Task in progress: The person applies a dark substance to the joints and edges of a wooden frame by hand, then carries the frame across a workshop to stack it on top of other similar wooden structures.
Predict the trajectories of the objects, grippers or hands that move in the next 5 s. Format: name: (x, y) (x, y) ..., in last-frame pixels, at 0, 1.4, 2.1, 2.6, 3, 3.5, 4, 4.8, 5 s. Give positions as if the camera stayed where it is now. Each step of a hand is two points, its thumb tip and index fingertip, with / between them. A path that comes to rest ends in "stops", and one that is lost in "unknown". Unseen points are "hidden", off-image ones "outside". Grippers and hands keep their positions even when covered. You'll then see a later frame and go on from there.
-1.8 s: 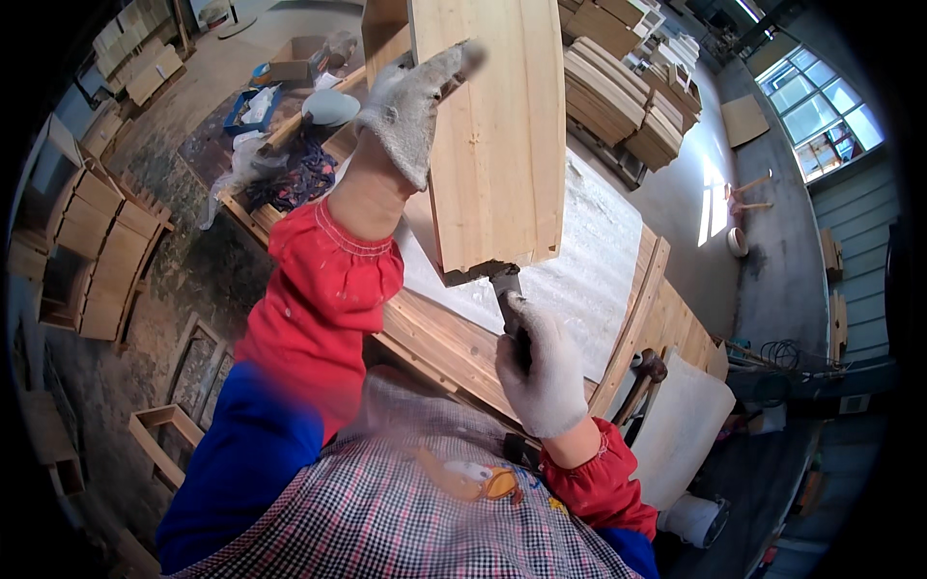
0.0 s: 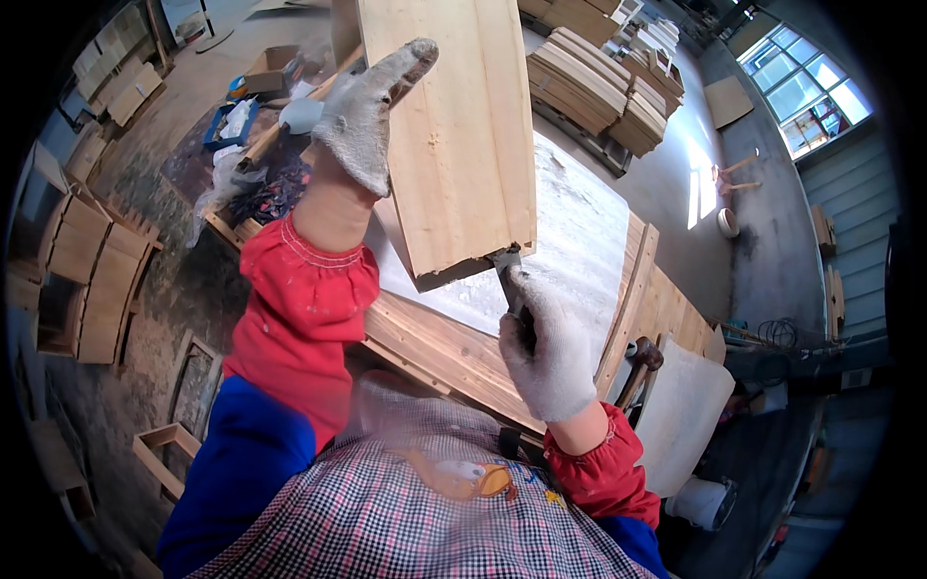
putty knife with wooden handle: (516, 294) (463, 318) (457, 303) (582, 265) (569, 265) (570, 268) (595, 249) (516, 183) (496, 193)
rectangular wooden drawer frame: (442, 123) (439, 129) (441, 126) (442, 129) (441, 130) (445, 130) (453, 131) (470, 155) (469, 153)
left hand: (403, 76)/(427, 49) (415, 71)/(436, 46) (416, 69)/(437, 47) (382, 74)/(417, 46) (381, 70)/(411, 42) (392, 71)/(415, 44) (481, 182)/(477, 158) (493, 274)/(506, 247) (492, 277)/(509, 248)
right hand: (518, 329)/(518, 282) (462, 343)/(458, 307) (497, 336)/(464, 293) (600, 295)/(582, 258) (570, 294)/(568, 254) (585, 300)/(570, 260) (598, 297)/(597, 234) (516, 268)/(523, 158) (511, 270)/(511, 168)

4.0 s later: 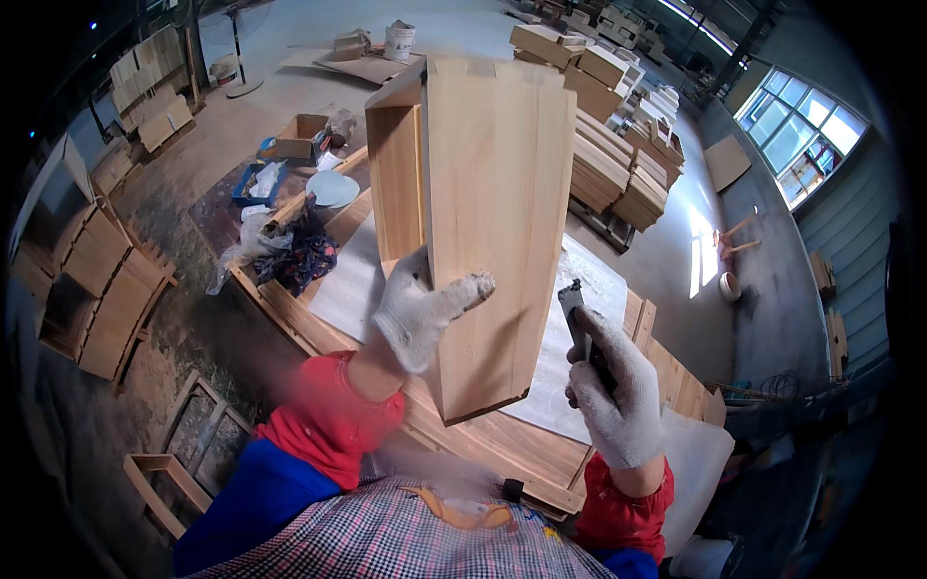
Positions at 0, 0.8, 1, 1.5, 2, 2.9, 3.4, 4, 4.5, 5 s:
putty knife with wooden handle: (582, 330) (513, 286) (498, 293) (540, 273) (524, 284) (609, 244) (606, 266) (633, 234) (541, 271) (592, 302)
rectangular wooden drawer frame: (466, 232) (479, 252) (479, 251) (482, 250) (478, 250) (477, 253) (477, 254) (476, 257) stops
left hand: (487, 277)/(485, 254) (494, 352)/(507, 329) (494, 356)/(509, 331) (503, 354)/(512, 344) (504, 355)/(510, 342) (502, 359)/(506, 346) (501, 361)/(506, 347) (493, 358)/(494, 350) stops
right hand: (585, 371)/(585, 318) (511, 349)/(518, 269) (508, 351)/(509, 275) (537, 325)/(547, 254) (551, 337)/(539, 269) (606, 289)/(602, 232) (628, 299)/(608, 253) (621, 279)/(627, 228) (595, 318)/(564, 263) (599, 341)/(602, 277)

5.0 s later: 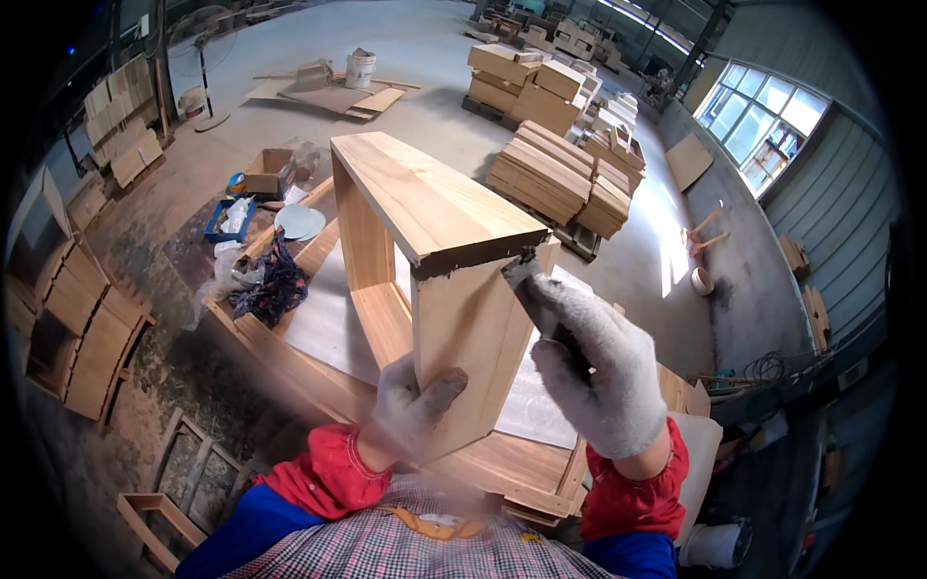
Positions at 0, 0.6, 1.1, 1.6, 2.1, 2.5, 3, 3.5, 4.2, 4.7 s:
putty knife with wooden handle: (540, 307) (477, 326) (460, 300) (629, 280) (556, 396) (528, 410) (531, 433) (353, 365) (171, 292) (119, 288)
rectangular wooden drawer frame: (435, 282) (436, 280) (435, 281) (436, 287) (335, 337) (336, 346) (318, 346) (93, 411) (66, 398) (74, 410)
left hand: (458, 374)/(463, 365) (456, 376)/(464, 369) (457, 379)/(465, 370) (449, 378)/(450, 364) (295, 455)/(291, 414) (215, 433)/(271, 394) (267, 293)/(283, 264) (80, 424)/(77, 383) (67, 382)/(64, 388) (75, 421)/(74, 419)
right hand: (553, 343)/(547, 283) (482, 374)/(476, 309) (515, 354)/(473, 286) (643, 304)/(628, 259) (557, 380)/(548, 361) (530, 391)/(520, 383) (532, 409)/(518, 419) (345, 344)/(338, 337) (162, 283)/(162, 287) (112, 281)/(113, 285)

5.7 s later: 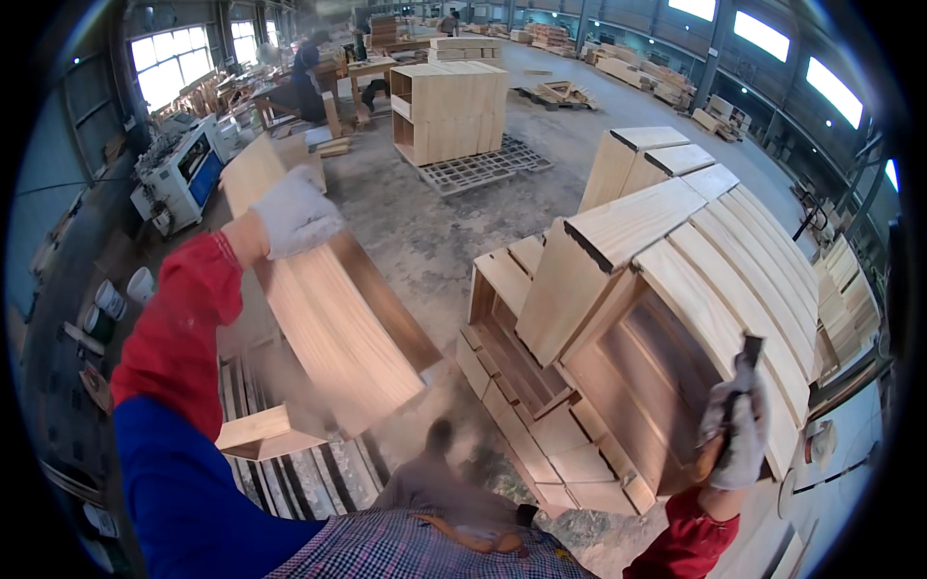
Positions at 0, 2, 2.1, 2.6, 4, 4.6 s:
putty knife with wooden handle: (730, 408) (741, 330) (743, 332) (743, 326) (546, 331) (365, 426)
rectangular wooden drawer frame: (330, 297) (571, 231) (577, 236) (585, 239) (584, 277) (584, 277)
left hand: (334, 229)/(321, 233) (573, 194)/(592, 178) (583, 191)/(600, 183) (592, 192)/(607, 187) (370, 514)/(378, 517) (356, 520)/(366, 518)
right hand: (743, 398)/(741, 365) (752, 322)/(757, 311) (753, 323)/(759, 311) (751, 317)/(758, 307) (549, 358)/(536, 327) (373, 438)/(366, 431)

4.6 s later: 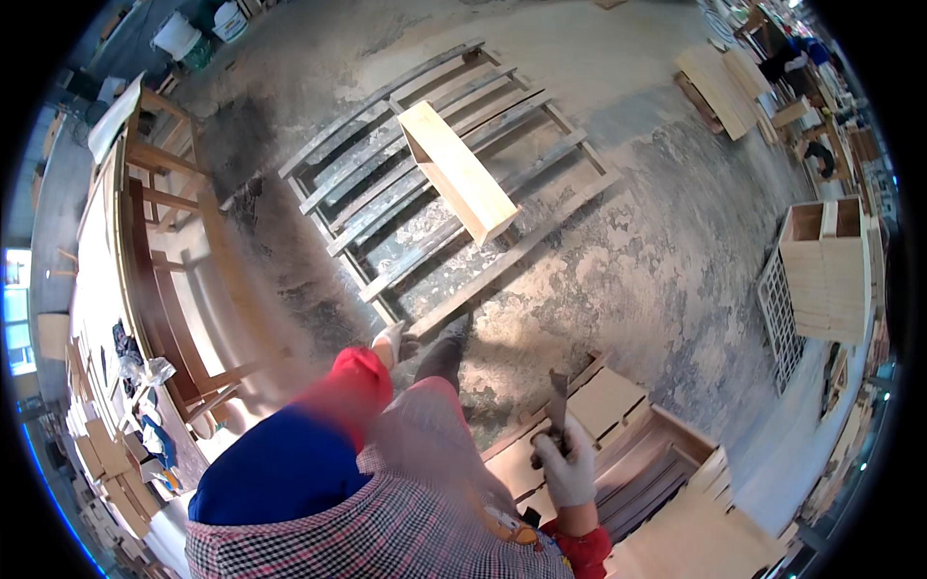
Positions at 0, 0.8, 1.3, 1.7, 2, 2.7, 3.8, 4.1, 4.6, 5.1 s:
putty knife with wooden handle: (553, 417) (556, 378) (524, 365) (316, 221) (189, 197) (148, 164) (102, 161) (77, 177) (54, 213) (54, 218)
rectangular wooden drawer frame: (458, 174) (441, 207) (320, 394) (173, 460) (114, 436) (42, 290) (44, 236) (54, 246) (54, 260) (53, 262)
left hand: (402, 319)/(409, 328) (419, 199)/(431, 204) (338, 409)/(358, 379) (198, 490)/(206, 461) (139, 469)/(128, 437) (39, 262)/(47, 253) (55, 218)/(57, 227) (56, 279)/(44, 280) (53, 297)/(45, 298) (51, 299)/(44, 300)
right hand: (542, 438)/(547, 414) (546, 394)/(549, 378) (515, 379)/(514, 357) (345, 313)/(343, 294) (226, 256)/(233, 245) (139, 157)/(142, 153) (98, 162)/(101, 165) (77, 172)/(74, 183) (59, 207)/(51, 214) (59, 213)/(51, 218)

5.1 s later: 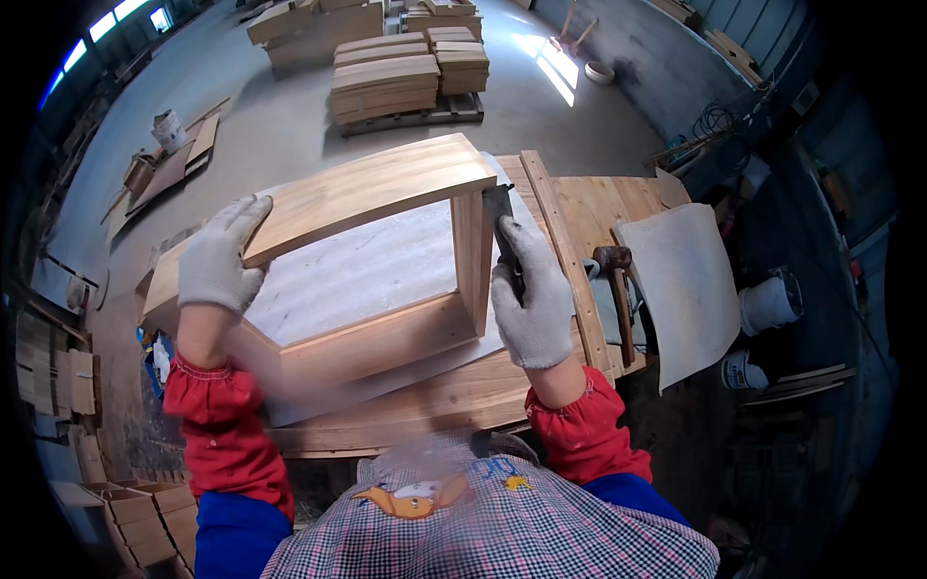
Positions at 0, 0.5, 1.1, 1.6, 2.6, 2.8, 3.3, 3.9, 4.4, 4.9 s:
putty knife with wooden handle: (504, 234) (494, 228) (497, 220) (500, 297) (484, 340) (481, 343) (483, 337) (488, 338) (498, 355) (445, 404)
rectangular wooden drawer frame: (340, 263) (339, 260) (338, 256) (342, 253) (345, 250) (347, 252) (347, 250) (346, 257) (329, 288) (336, 327)
left hand: (252, 253)/(264, 198) (256, 246)/(264, 196) (255, 239)/(262, 192) (256, 206)/(261, 171) (262, 169)/(259, 149) (264, 170)/(261, 150) (264, 172)/(263, 149) (272, 175)/(273, 157) (292, 236)/(279, 190) (161, 274)/(186, 236)
right hand: (504, 270)/(508, 222) (498, 265)/(499, 221) (511, 256)/(504, 214) (516, 314)/(506, 288) (496, 362)/(492, 332) (487, 367)/(484, 339) (486, 359)/(486, 335) (491, 356)/(491, 331) (502, 369)/(494, 345) (449, 415)/(450, 368)

